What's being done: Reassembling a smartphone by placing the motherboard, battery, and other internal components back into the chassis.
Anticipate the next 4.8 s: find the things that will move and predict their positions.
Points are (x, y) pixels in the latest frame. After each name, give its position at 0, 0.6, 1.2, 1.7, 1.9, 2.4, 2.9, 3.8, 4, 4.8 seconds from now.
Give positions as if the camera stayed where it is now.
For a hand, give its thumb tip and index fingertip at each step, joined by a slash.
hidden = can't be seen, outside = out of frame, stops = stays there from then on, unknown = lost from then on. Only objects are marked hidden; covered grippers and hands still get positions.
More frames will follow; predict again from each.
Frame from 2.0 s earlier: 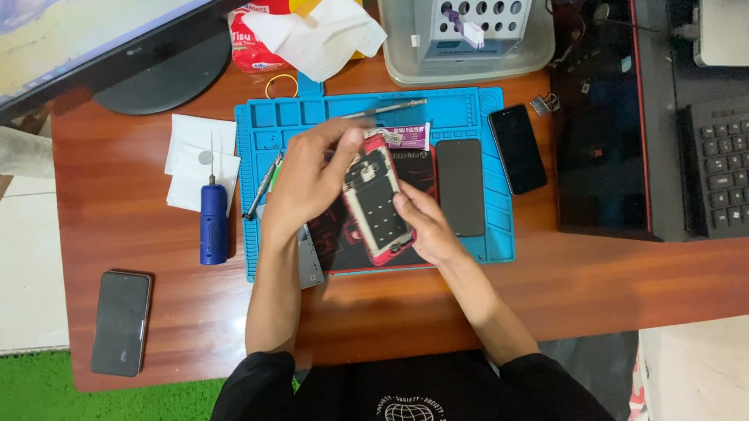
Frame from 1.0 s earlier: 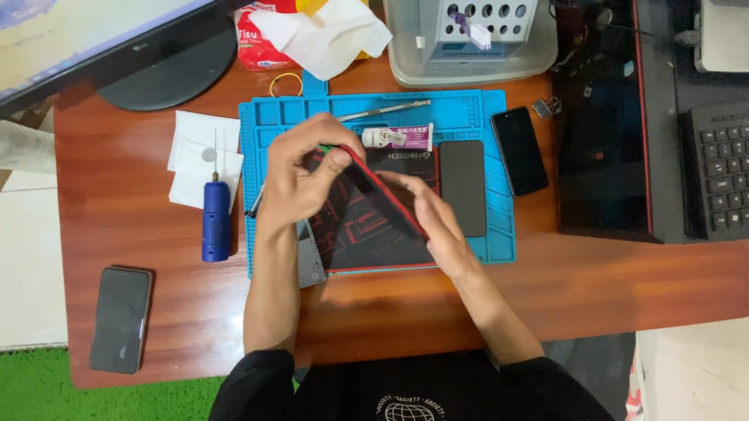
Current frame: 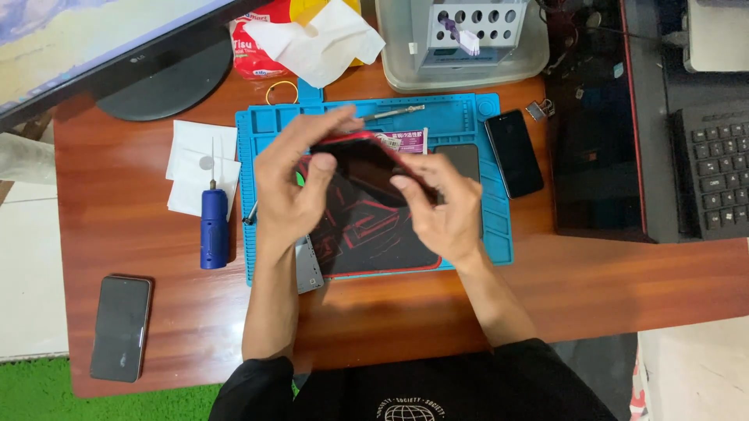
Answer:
red smartphone with open back: (374, 167) (382, 154) (416, 143) (455, 122) (465, 119) (473, 113) (455, 152) (415, 183) (416, 182) (429, 190)
left hand: (329, 156)/(353, 111) (357, 154)/(354, 122) (387, 166)/(374, 143) (408, 171)/(396, 139) (404, 168)/(403, 159) (408, 169)/(402, 151) (375, 167)/(383, 160) (394, 185)/(391, 175) (398, 185)/(397, 173) (397, 198)/(402, 186)
right hand: (399, 173)/(398, 162) (414, 159)/(420, 154) (436, 159)/(445, 157) (468, 137)/(472, 114) (466, 142)/(471, 111) (482, 139)/(481, 111) (460, 157)/(504, 118) (412, 185)/(420, 176) (417, 182)/(425, 175) (420, 194)/(425, 174)

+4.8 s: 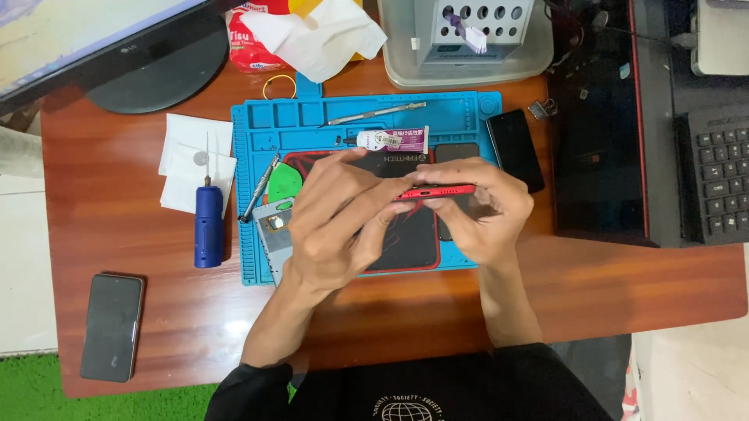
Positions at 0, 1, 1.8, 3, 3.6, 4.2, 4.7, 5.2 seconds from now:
red smartphone with open back: (435, 193) (443, 168) (487, 154) (387, 167) (415, 156) (385, 185) (375, 210) (377, 213)
left hand: (403, 201)/(408, 189) (421, 189)/(418, 159) (410, 208)/(404, 190) (350, 146)/(352, 120) (341, 130)/(354, 170) (368, 156)/(357, 140) (355, 183)/(359, 169) (357, 189)/(355, 168)
right hand: (424, 196)/(430, 176) (479, 162)/(485, 152) (550, 142)/(539, 127) (389, 190)/(380, 156) (408, 175)/(408, 137) (419, 162)/(379, 157) (382, 208)/(382, 186) (386, 209)/(396, 185)

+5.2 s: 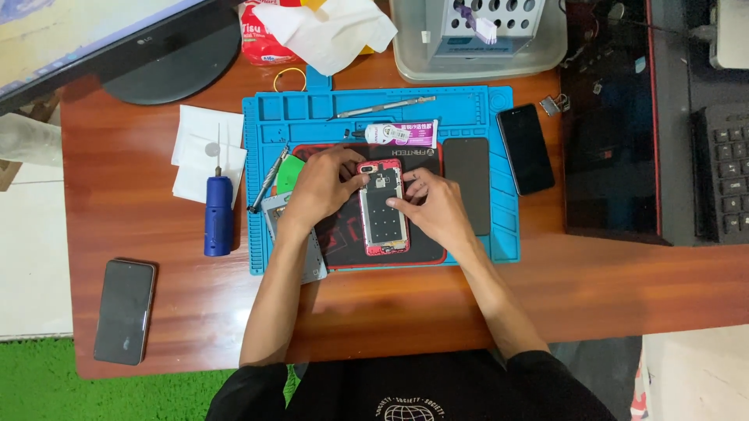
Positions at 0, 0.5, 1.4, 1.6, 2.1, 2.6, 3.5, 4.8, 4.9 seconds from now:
small silver screwdriver with black cap: (268, 179) (268, 179) (264, 182) (265, 177) (255, 147) (254, 134) (279, 135) (346, 154) (355, 159)
left hand: (365, 182)/(363, 161) (359, 167)/(358, 165) (272, 185)/(267, 177) (268, 184)/(265, 174) (256, 152)/(258, 142) (252, 143)/(258, 139) (272, 143)/(276, 138) (344, 144)/(352, 176) (351, 148)/(351, 172)
right hand: (393, 203)/(404, 179) (403, 194)/(406, 195) (401, 184)/(405, 175) (402, 188)/(397, 164) (405, 187)/(403, 169) (403, 189)/(401, 169) (404, 188)/(401, 167) (410, 177)/(406, 163) (410, 177)/(408, 165)

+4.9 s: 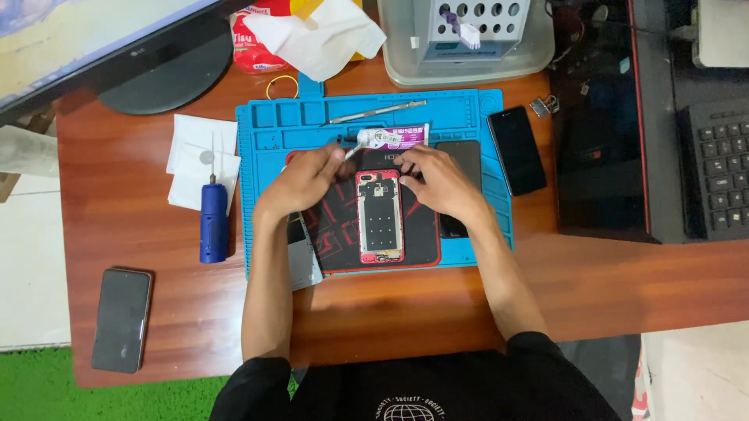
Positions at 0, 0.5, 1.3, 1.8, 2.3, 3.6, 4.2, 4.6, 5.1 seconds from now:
left hand: (343, 151)/(344, 175) (338, 141)/(344, 168) (351, 170)/(346, 165) (354, 174)/(350, 172) (349, 173)/(346, 174) stops
right hand: (403, 179)/(401, 167) (381, 179)/(382, 162) (382, 169)/(380, 153) (384, 170)/(380, 165) (389, 169)/(381, 161) stops

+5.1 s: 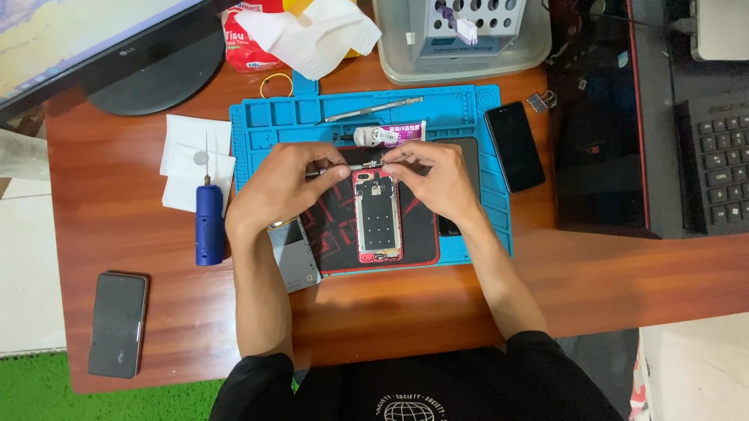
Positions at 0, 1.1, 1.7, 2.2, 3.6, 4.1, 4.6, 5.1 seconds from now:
small silver screwdriver with black cap: (341, 168) (338, 171) (319, 188) (327, 187) hidden hidden hidden hidden
left hand: (346, 168)/(346, 173) (344, 169)/(344, 174) (326, 197)/(327, 195) (333, 192)/(335, 187) (349, 190)/(332, 190) (356, 185)/(339, 186) (352, 190)/(348, 183) (350, 186)/(347, 185)
right hand: (388, 168)/(383, 160) (386, 168)/(380, 161) (386, 185)/(375, 158) (390, 200)/(384, 170) (412, 174)/(394, 162) (421, 166)/(405, 155) (396, 191)/(395, 165) (391, 202)/(390, 167)

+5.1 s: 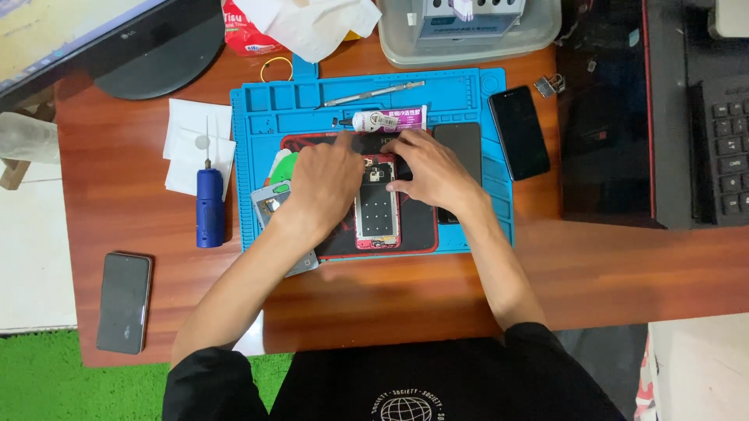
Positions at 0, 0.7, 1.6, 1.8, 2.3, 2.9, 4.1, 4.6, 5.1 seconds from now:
left hand: (348, 171)/(345, 170) (333, 173)/(330, 177) (337, 163)/(333, 160) (337, 160)/(335, 160) (337, 158)/(334, 161) (332, 152)/(328, 161) (335, 154)/(334, 160) stops
right hand: (389, 188)/(388, 153) (391, 188)/(387, 155) (381, 178)/(379, 170) (379, 166)/(378, 168) (382, 159)/(378, 163) stops

